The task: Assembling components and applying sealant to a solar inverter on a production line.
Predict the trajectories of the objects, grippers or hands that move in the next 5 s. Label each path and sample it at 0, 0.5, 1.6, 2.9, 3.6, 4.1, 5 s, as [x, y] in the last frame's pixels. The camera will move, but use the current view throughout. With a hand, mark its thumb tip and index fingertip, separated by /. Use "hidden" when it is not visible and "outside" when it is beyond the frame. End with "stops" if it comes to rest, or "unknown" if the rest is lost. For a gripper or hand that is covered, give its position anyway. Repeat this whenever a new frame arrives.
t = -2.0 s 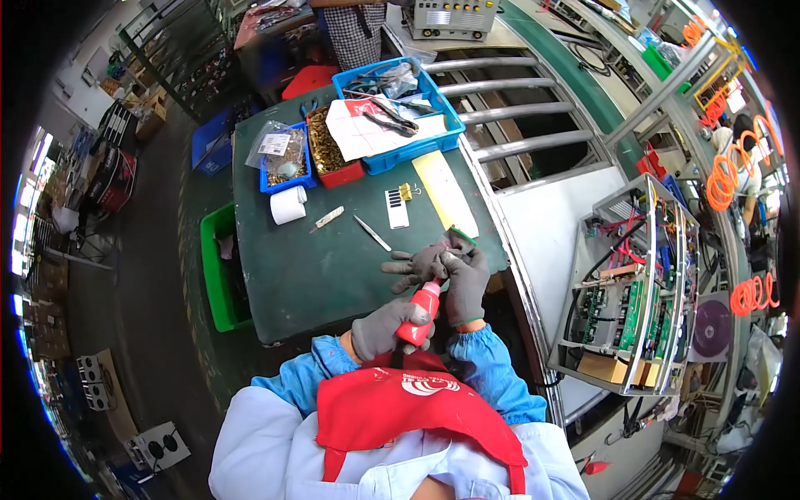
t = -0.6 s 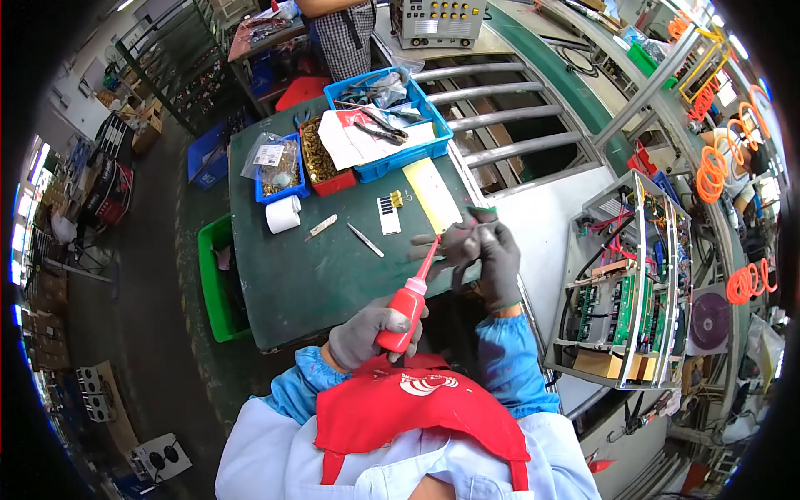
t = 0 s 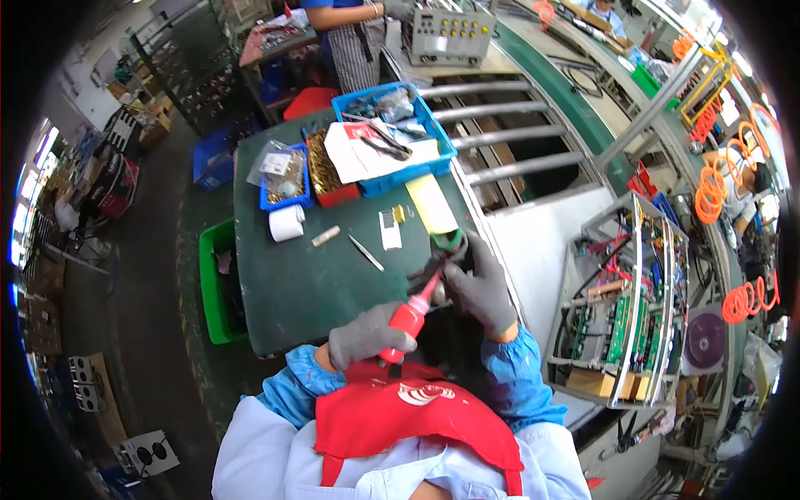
red glue bottle: [406, 325] [381, 343] [358, 337] [347, 326] [351, 331] [349, 329] [285, 262]
grey work glove with green cuff: [442, 260] [444, 311] [431, 303] [414, 335] [428, 346] [435, 344] [472, 326]
left hand: [410, 344]/[410, 326] [374, 361]/[392, 350] [347, 358]/[373, 343] [334, 349]/[347, 314] [335, 350]/[354, 318] [334, 351]/[352, 319] [301, 266]/[286, 256]
right hand: [452, 268]/[454, 238] [449, 322]/[440, 290] [440, 305]/[433, 280] [427, 329]/[414, 305] [428, 332]/[418, 316] [443, 323]/[429, 312] [467, 322]/[463, 308]

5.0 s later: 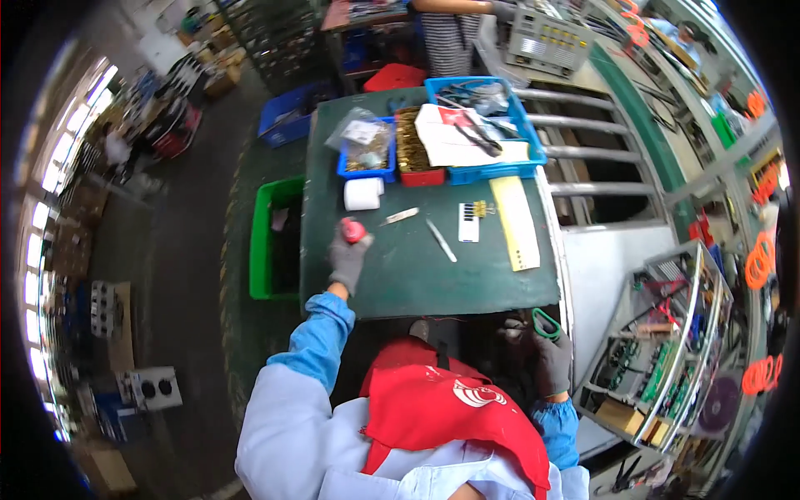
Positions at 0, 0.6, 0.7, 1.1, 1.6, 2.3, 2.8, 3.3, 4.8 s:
red glue bottle: [352, 231] hidden hidden hidden hidden hidden hidden hidden [346, 246]
grey work glove with green cuff: [530, 331] [556, 481] [574, 496] [641, 480] [699, 449] [699, 449] [699, 449] [699, 449] hidden
caulking gun with sealant tube: hidden [633, 476] [633, 476] [633, 476] [633, 476] [630, 481] [610, 494] [639, 478] [629, 496]
left hand: [370, 238]/[355, 225] [472, 305]/[472, 298] [522, 329]/[521, 319] [625, 380]/[620, 367] [632, 392]/[620, 377] [658, 444]/[671, 429] outside/[636, 480] [623, 483]/[626, 476] outside/[620, 492]
right hand: [531, 327]/[528, 312] outside/[565, 498] outside [646, 489]/[648, 487] [654, 466]/[652, 466] [622, 476]/[615, 476] [600, 482]/[593, 490] outside/[619, 499] [625, 499]/[623, 495]

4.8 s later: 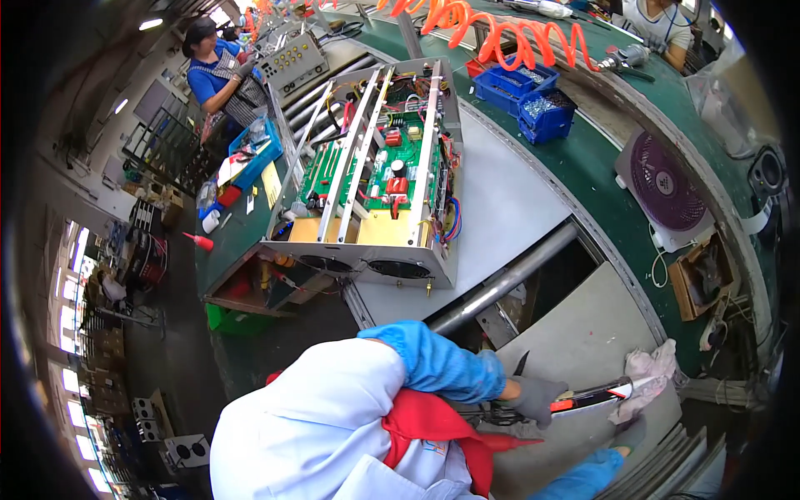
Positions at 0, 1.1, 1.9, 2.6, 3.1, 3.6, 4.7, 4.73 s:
caulking gun with sealant tube: [569, 401] [548, 421] [548, 421] hidden hidden hidden hidden hidden
grey work glove with green cuff: hidden [451, 383] [276, 352] [228, 237] [237, 209] stops
left hand: [541, 425]/[561, 400] [434, 337]/[430, 348] [261, 350]/[263, 356] [203, 271]/[212, 272] [241, 286]/[243, 282] [200, 314]/[213, 299] [218, 284]/[228, 280] [221, 285]/[230, 281]
right hand: [644, 412]/[638, 406] [408, 361]/[402, 341] [320, 358]/[320, 364] [275, 281]/[277, 285] [233, 276]/[248, 287] [242, 212]/[243, 208] [229, 302]/[230, 304] [229, 298]/[230, 301]

